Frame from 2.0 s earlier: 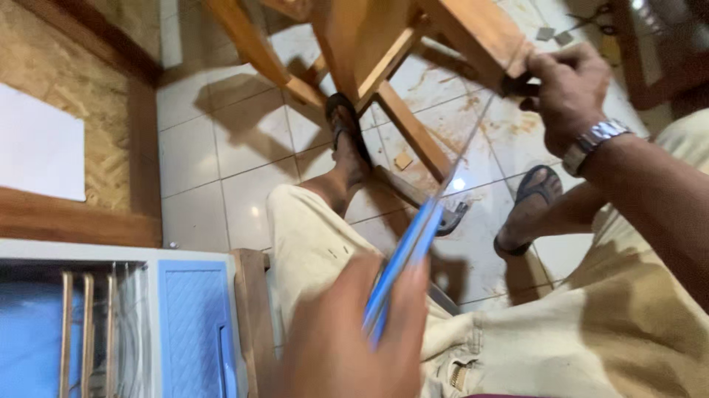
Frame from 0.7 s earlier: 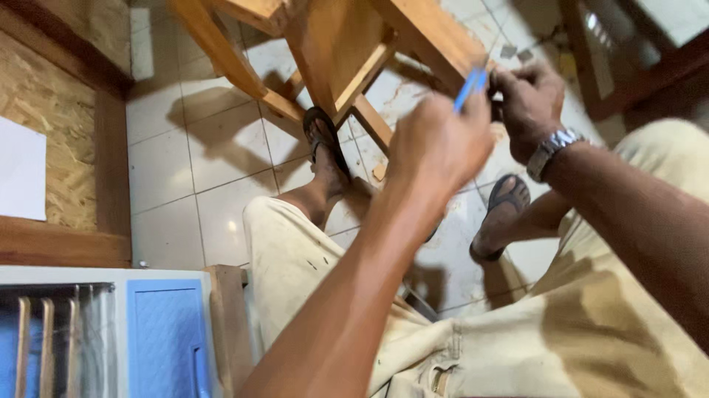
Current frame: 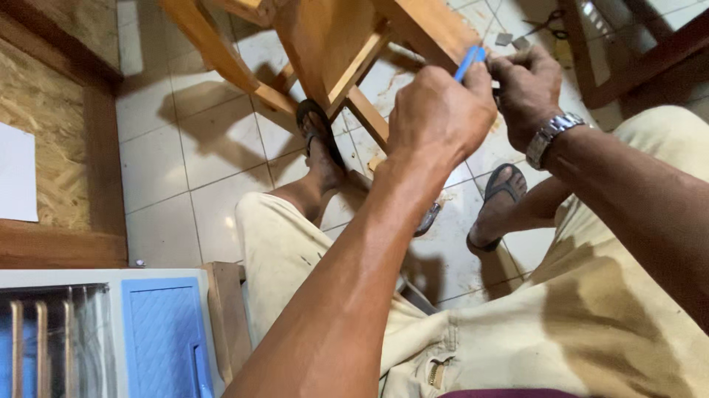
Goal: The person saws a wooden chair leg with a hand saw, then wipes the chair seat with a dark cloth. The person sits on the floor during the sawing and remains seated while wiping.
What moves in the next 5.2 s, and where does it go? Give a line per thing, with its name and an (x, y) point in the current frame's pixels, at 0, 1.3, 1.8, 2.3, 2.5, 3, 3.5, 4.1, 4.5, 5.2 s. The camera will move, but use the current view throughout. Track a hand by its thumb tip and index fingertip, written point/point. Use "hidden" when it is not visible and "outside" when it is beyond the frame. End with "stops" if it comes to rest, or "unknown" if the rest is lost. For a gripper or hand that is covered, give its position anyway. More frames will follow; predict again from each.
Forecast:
hand saw with blue handle: (474, 57) (406, 194) (405, 197) (464, 61) (430, 147) (467, 80) (388, 259) (425, 174) (466, 103) (439, 152)
left hand: (479, 71)/(463, 130) (396, 243)/(388, 265) (394, 239)/(380, 261) (470, 76)/(454, 130) (424, 187)/(404, 221) (466, 106)/(445, 158) (380, 304)/(372, 308) (415, 217)/(399, 238) (463, 129)/(436, 169) (434, 185)/(420, 213)

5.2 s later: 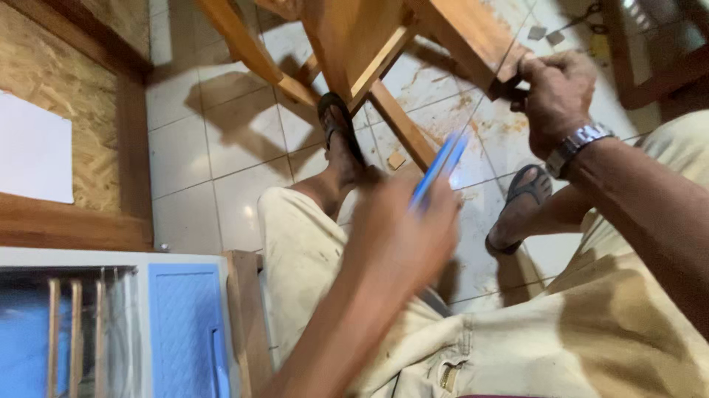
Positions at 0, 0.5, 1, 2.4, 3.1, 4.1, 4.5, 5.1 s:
hand saw with blue handle: (454, 146) (418, 218) (499, 51) (484, 99) (447, 163) (511, 54) (420, 253) (475, 131)
left hand: (447, 179)/(432, 208) (403, 264)/(391, 281) (501, 63)/(475, 112) (489, 125)/(460, 171) (432, 215)/(410, 245) (517, 65)/(493, 121) (408, 301)/(397, 310) (471, 161)/(450, 200)
right hand: (523, 64)/(531, 64) (532, 59)/(539, 59) (518, 55)/(525, 59) (531, 56)/(535, 59) (536, 52)/(542, 54) (521, 48)/(530, 66) (544, 46)/(554, 56) (526, 57)/(536, 70)

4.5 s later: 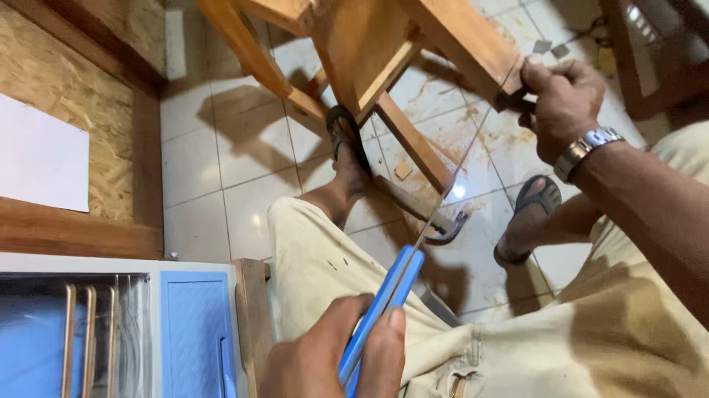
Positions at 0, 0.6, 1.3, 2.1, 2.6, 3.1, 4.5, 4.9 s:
hand saw with blue handle: (410, 256) (460, 141) (493, 86) (497, 86) (452, 172) (433, 217) (496, 108) (428, 228)
left hand: (398, 302)/(388, 312) (456, 169)/(439, 206) (494, 104)/(465, 144) (503, 100)/(468, 143) (448, 213)/(426, 238) (420, 271)/(399, 297) (494, 134)/(465, 176) (419, 285)/(404, 302)
right hand: (530, 63)/(540, 72) (514, 72)/(523, 85) (516, 63)/(520, 78) (522, 65)/(531, 78) (528, 62)/(535, 75) (528, 64)/(536, 74) stops

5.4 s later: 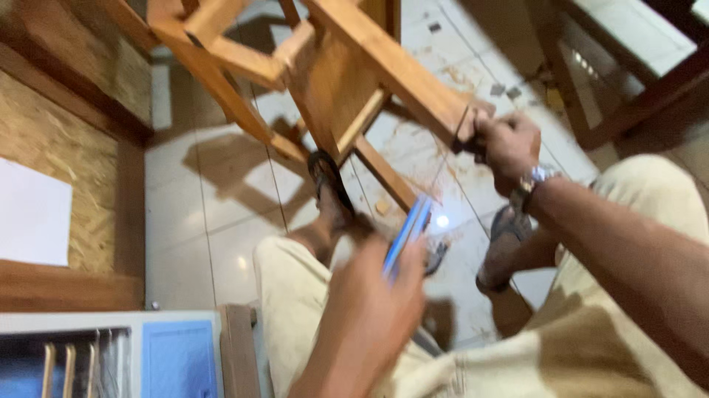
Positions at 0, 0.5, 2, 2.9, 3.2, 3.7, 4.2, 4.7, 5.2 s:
hand saw with blue handle: (420, 210) (438, 172) (423, 225) (443, 188) (425, 221) (442, 198) (381, 284) (406, 258) (426, 274)
small wooden chair leg offcut: (470, 125) (469, 135) (473, 130) (483, 128) (481, 125) (482, 132) (471, 151) (471, 266) (471, 266)
left hand: (412, 250)/(402, 268) (436, 199)/(419, 232) (415, 269)/(405, 289) (448, 208)/(429, 238) (421, 271)/(407, 288) (450, 219)/(431, 244) (383, 304)/(376, 323) (402, 287)/(400, 310) (419, 312)/(417, 333)
right hand: (481, 120)/(487, 128) (481, 123)/(488, 132) (488, 127)/(493, 133) (490, 126)/(481, 130) (496, 125)/(486, 130) (489, 127)/(485, 128) (488, 142)/(480, 148) (498, 165)/(490, 158) (487, 179)/(479, 189)

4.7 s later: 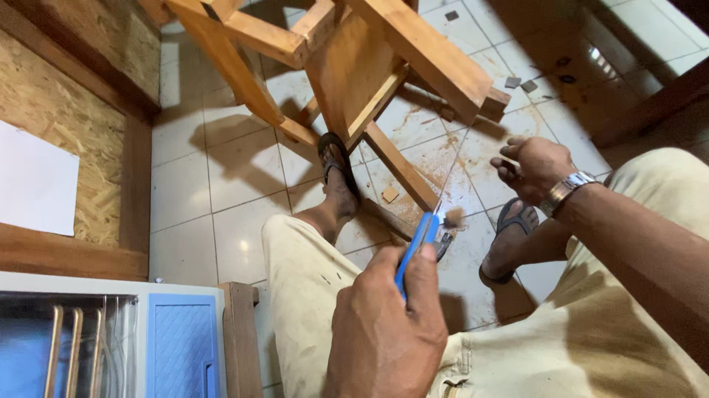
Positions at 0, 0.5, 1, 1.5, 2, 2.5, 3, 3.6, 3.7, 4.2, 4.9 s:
hand saw with blue handle: (429, 221) (448, 223) (474, 203) (470, 196) (477, 182) (542, 77) outside outside outside outside outside
left hand: (426, 248)/(420, 275) (444, 270)/(437, 295) (527, 310)/(501, 321) (484, 234)/(476, 259) (455, 67)/(453, 116) unknown
right hand: (515, 148)/(508, 141) (505, 159)/(496, 170) (511, 157)/(500, 170) (489, 170)/(484, 179) (500, 148)/(496, 151) outside outside outside outside outside outside

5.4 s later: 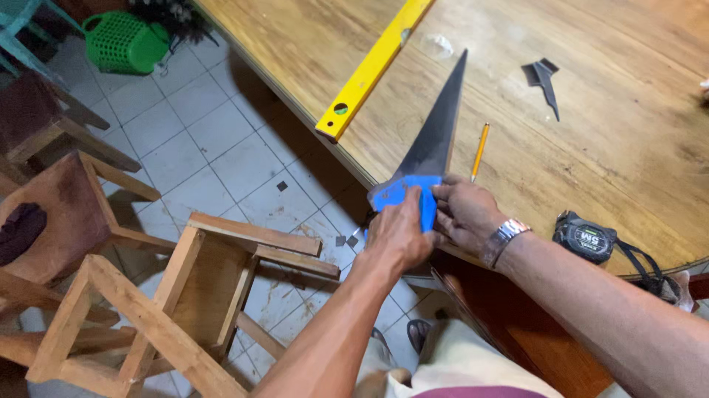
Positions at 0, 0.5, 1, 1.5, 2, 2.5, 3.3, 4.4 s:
hand saw with blue handle: (417, 175) (419, 144) (436, 123) (436, 123) (436, 123) (436, 123) (436, 123) hidden
left hand: (436, 238)/(413, 192) (438, 184)/(425, 159) (351, 265)/(347, 256) (300, 367)/(301, 354) outside outside outside outside
right hand: (431, 186)/(428, 178) (447, 182)/(446, 172) (349, 216)/(344, 213) (287, 328)/(287, 332) (293, 362)/(297, 362) outside outside outside

